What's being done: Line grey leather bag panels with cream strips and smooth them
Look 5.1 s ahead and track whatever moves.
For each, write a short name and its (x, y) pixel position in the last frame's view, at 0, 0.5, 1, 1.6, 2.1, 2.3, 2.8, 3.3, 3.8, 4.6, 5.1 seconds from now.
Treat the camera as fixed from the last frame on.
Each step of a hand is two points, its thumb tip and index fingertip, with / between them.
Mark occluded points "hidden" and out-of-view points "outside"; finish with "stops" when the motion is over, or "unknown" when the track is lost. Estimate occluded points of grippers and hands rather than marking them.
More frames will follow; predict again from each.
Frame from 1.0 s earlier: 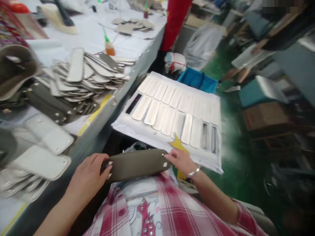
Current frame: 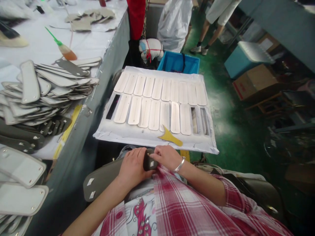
grey studded leather base panel: (118, 173) (118, 174) (119, 173) (113, 176) (108, 178) (109, 177) (112, 178) (121, 171) (117, 174) (111, 177) (106, 180)
left hand: (153, 168)/(147, 151) (152, 169)/(147, 150) (136, 182)/(132, 166) (77, 191)/(77, 199) (77, 189)/(74, 200) (80, 189)/(72, 199) (76, 194)/(73, 193) (117, 189)/(113, 162) (114, 192)/(108, 165) (73, 191)/(83, 177) (71, 206)/(78, 181)
right hand: (151, 155)/(156, 157) (150, 156)/(156, 158) (151, 156)/(155, 151) (99, 201)/(90, 173) (97, 200)/(90, 173) (97, 200)/(90, 173) (99, 207)/(88, 186) (129, 185)/(125, 157) (128, 185)/(119, 166) (103, 201)/(84, 190) (85, 206)/(82, 175)

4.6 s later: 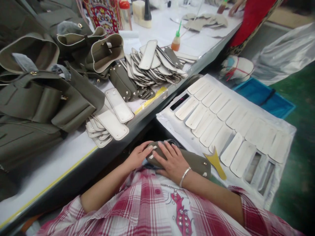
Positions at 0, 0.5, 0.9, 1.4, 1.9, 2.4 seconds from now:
left hand: (151, 149)/(154, 143) (148, 157)/(153, 143) (151, 150)/(146, 151) (153, 150)/(147, 154) (152, 150)/(147, 156) (152, 152)/(145, 153)
right hand: (158, 171)/(153, 153) (153, 165)/(158, 142) (149, 163)/(154, 141) (149, 163)/(155, 141) (150, 161)/(155, 141) (168, 152)/(166, 142)

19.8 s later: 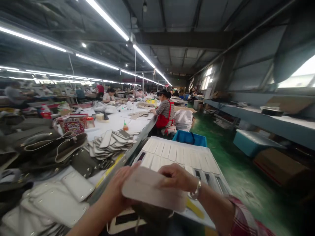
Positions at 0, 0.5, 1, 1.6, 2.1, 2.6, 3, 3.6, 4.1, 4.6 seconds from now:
bag lining insert with cream base: (154, 191) (131, 179) (139, 183) (141, 193) (142, 191) (143, 207) (137, 211) (135, 216) (137, 217) (135, 215)
grey leather bag shell: (133, 224) (133, 224) (133, 224) (133, 224) (133, 224) (140, 233) (133, 235) (131, 234) (134, 231) (132, 227)
left hand: (135, 192)/(137, 172) (124, 180)/(121, 177) (115, 208)/(116, 204) (121, 216)/(118, 219) (125, 205)/(120, 212) (125, 217)/(125, 216) (109, 227)/(114, 202) (117, 215)/(121, 200) (120, 220)/(128, 201) (117, 220)/(121, 217)
right hand: (162, 180)/(161, 176) (140, 194)/(143, 161) (153, 194)/(152, 169) (155, 203)/(150, 178) (155, 199)/(153, 175) (161, 202)/(150, 188) (151, 219)/(141, 194) (152, 224)/(142, 205) (154, 229)/(141, 208) (151, 228)/(141, 206)

